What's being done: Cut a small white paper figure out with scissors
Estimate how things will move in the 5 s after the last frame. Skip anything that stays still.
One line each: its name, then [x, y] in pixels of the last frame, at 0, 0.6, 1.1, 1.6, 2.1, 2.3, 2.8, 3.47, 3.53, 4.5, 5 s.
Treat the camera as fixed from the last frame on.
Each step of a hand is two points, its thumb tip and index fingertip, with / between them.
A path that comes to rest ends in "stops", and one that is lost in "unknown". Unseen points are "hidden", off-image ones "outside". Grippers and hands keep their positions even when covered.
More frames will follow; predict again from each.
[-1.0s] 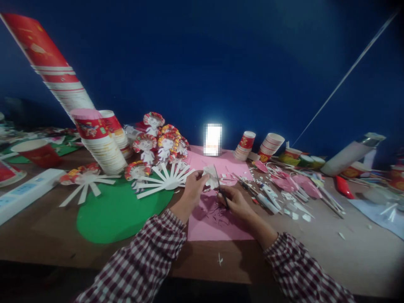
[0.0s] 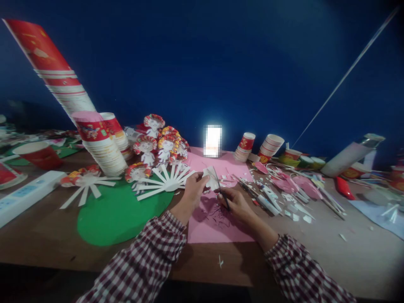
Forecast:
right hand: [217, 197]/[213, 192] [216, 197]/[214, 194] [217, 196]/[214, 194] [217, 199]/[214, 196] [218, 197]/[215, 197] [218, 195]/[216, 197] [218, 196]/[215, 197] [218, 197]/[219, 198] [218, 197]/[219, 198] [218, 198]/[220, 200] [220, 195]/[216, 196]

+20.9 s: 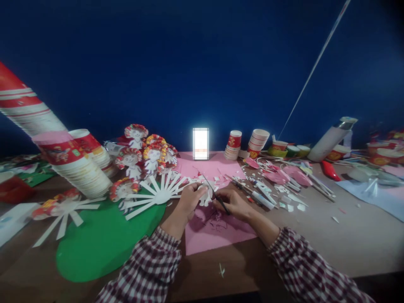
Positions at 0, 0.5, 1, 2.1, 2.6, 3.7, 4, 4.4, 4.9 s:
right hand: [211, 205]/[213, 205] [211, 205]/[209, 204] [212, 204]/[212, 206] [212, 205]/[214, 206] [214, 202]/[216, 207] [212, 202]/[215, 206] [212, 202]/[214, 206] [209, 200]/[217, 207] [214, 196]/[213, 197]

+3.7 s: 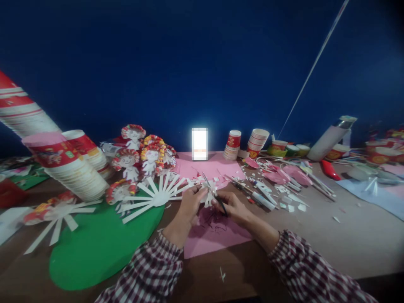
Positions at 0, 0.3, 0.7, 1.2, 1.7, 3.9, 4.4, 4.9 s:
right hand: [211, 204]/[215, 208] [211, 203]/[214, 208] [209, 202]/[217, 209] [214, 197]/[213, 199] [213, 205]/[214, 208] stops

